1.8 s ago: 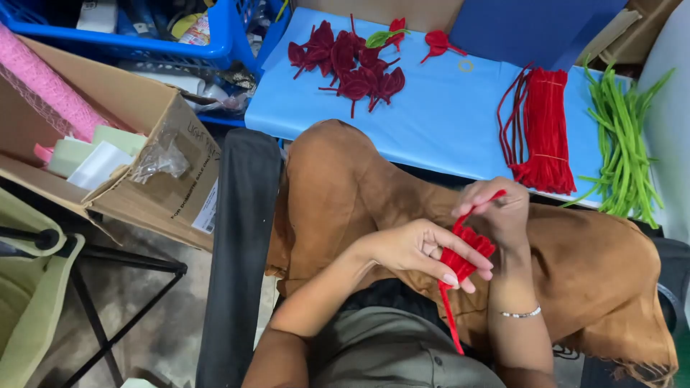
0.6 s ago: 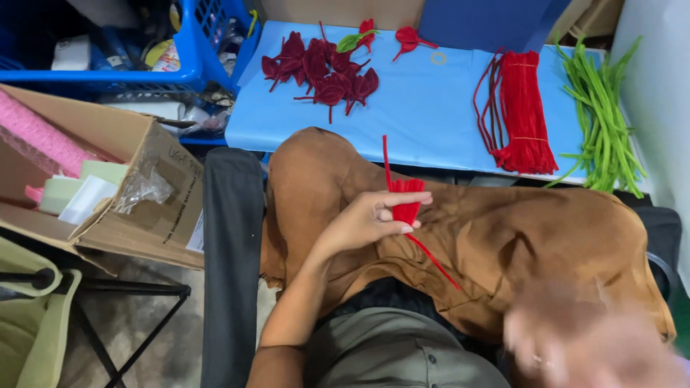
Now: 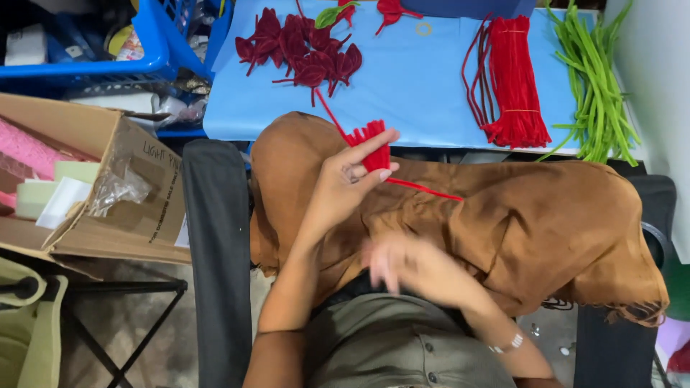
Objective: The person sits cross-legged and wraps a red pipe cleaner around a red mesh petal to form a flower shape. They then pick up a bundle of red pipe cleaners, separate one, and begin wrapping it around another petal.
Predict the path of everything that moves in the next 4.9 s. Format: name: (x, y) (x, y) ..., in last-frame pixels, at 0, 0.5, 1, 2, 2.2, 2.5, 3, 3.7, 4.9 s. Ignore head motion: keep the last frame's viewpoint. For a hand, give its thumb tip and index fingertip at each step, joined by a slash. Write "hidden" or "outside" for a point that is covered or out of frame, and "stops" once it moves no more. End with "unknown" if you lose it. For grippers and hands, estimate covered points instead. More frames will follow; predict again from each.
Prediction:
red pipe cleaner petal: (374, 148) (387, 152) (411, 181) (420, 202) (419, 211) (412, 196) (425, 224) stops
left hand: (391, 172)/(392, 130) (401, 180)/(406, 137) (413, 211)/(432, 171) (432, 225)/(448, 201) (427, 239)/(444, 213) (428, 219)/(440, 193) (440, 252)/(460, 227) (434, 253)/(456, 229) (430, 257)/(459, 235)
right hand: (386, 265)/(381, 281) (416, 210)/(416, 182) (443, 175)/(445, 167) (455, 170)/(457, 167) (462, 177)/(467, 178) (447, 196)/(442, 165) (478, 239)/(398, 172) (425, 198)/(411, 194) (513, 230)/(425, 179)

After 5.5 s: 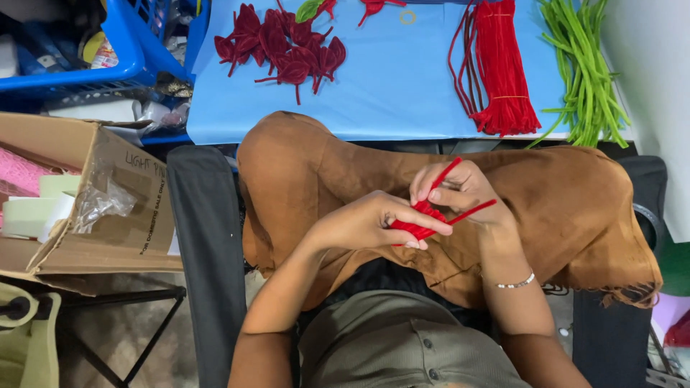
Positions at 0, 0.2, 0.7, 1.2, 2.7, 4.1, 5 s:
red pipe cleaner petal: (419, 221) (421, 220) (417, 215) (419, 213) (421, 189) (425, 179) (427, 153)
left hand: (419, 246)/(446, 226) (420, 244)/(447, 228) (419, 241)/(447, 218) (424, 237)/(448, 219) (407, 208)/(418, 192) (439, 179)/(437, 168) (436, 152)/(433, 141)
right hand: (425, 196)/(418, 195) (417, 195)/(413, 189) (439, 199)/(420, 188) (446, 212)/(421, 181) (441, 173)/(444, 167) (444, 165)/(458, 142) (447, 136)/(453, 132)

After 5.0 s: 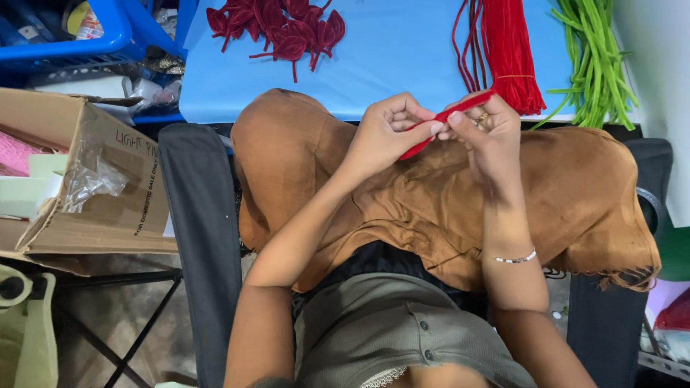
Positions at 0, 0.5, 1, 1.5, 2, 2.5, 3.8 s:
red pipe cleaner petal: (429, 131) (427, 156) (400, 121) (417, 158) (418, 176) (420, 230) (416, 162)
left hand: (439, 129)/(437, 118) (438, 155)/(437, 154) (404, 112)/(405, 99) (424, 157)/(430, 150) (429, 179)/(433, 171) (437, 237)/(433, 231) (434, 155)/(436, 148)
right hand: (451, 114)/(457, 110) (438, 135)/(443, 134) (409, 116)/(404, 117) (437, 152)/(445, 153) (438, 159)/(441, 162) (428, 222)/(432, 224) (444, 166)/(450, 173)

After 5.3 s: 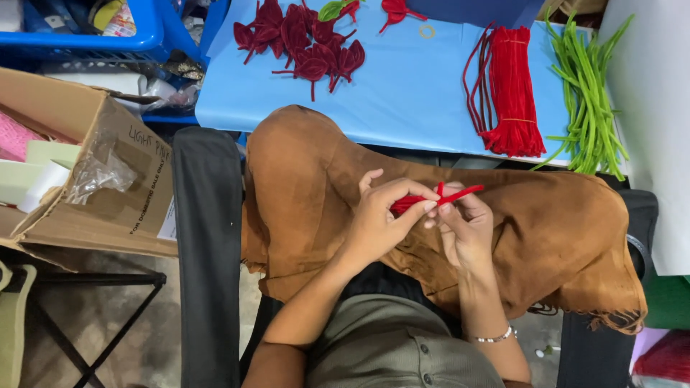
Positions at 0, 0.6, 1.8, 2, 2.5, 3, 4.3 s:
red pipe cleaner petal: (417, 203) (422, 226) (419, 220) (422, 229) (433, 272) (434, 267) (423, 217)
left hand: (432, 204)/(434, 198) (437, 213)/(440, 198) (433, 220)/(430, 217) (439, 232)/(433, 229) (442, 263)/(446, 258) (441, 260)/(445, 254) (425, 218)/(427, 210)
right hand: (442, 204)/(440, 187) (440, 213)/(438, 212) (443, 223)/(440, 217) (452, 234)/(445, 230) (461, 263)/(451, 258) (457, 260)/(454, 259) (424, 238)/(432, 223)

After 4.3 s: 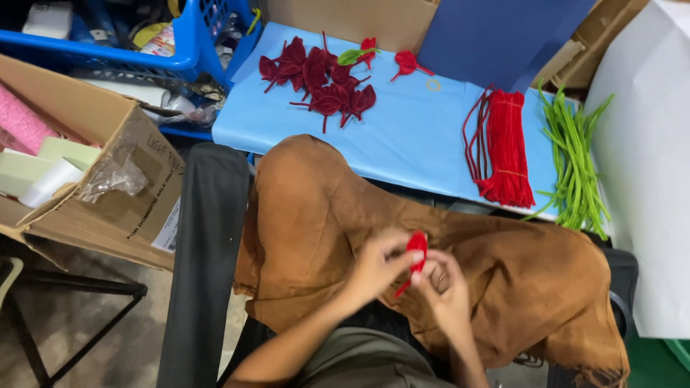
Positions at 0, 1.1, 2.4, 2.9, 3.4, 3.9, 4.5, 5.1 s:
red pipe cleaner petal: (416, 253) (435, 223) (434, 217) (443, 233) (448, 244) (437, 218) (429, 215) (446, 212)
left hand: (419, 254)/(421, 247) (435, 220)/(444, 204) (435, 225)/(435, 203) (441, 245)/(442, 228) (443, 256)/(448, 238) (436, 224)/(436, 207) (426, 212)/(437, 198) (430, 235)/(434, 215)
right hand: (416, 274)/(424, 260) (437, 223)/(447, 211) (441, 208)/(449, 202) (459, 213)/(450, 209) (463, 226)/(460, 228) (438, 215)/(447, 205) (428, 218)/(438, 203) (448, 214)/(459, 205)

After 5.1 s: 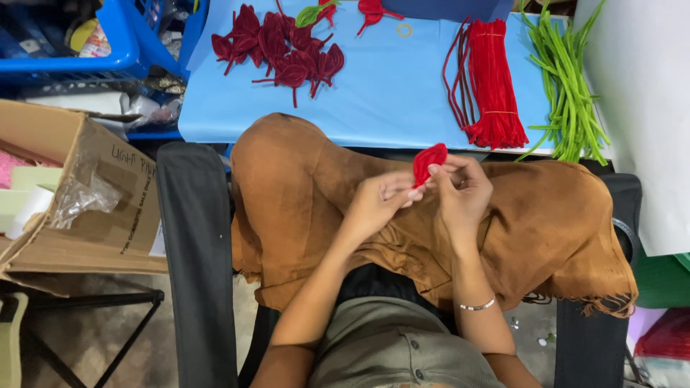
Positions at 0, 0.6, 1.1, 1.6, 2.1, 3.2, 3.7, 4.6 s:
red pipe cleaner petal: (429, 164) (444, 162) (418, 170) (420, 186) (415, 184) (409, 176) (411, 195) (411, 219)
left hand: (415, 191)/(418, 169) (429, 208)/(431, 204) (414, 183)/(412, 155) (412, 194)/(415, 177) (407, 193)/(409, 176) (391, 174)/(401, 174) (401, 183)/(422, 175) (408, 220)/(427, 205)
right hand: (433, 165)/(443, 154) (447, 161)/(458, 155) (423, 172)/(433, 159) (414, 175)/(418, 158) (409, 177)/(413, 153) (435, 188)/(423, 182) (417, 211)/(413, 211) (411, 230)/(403, 234)

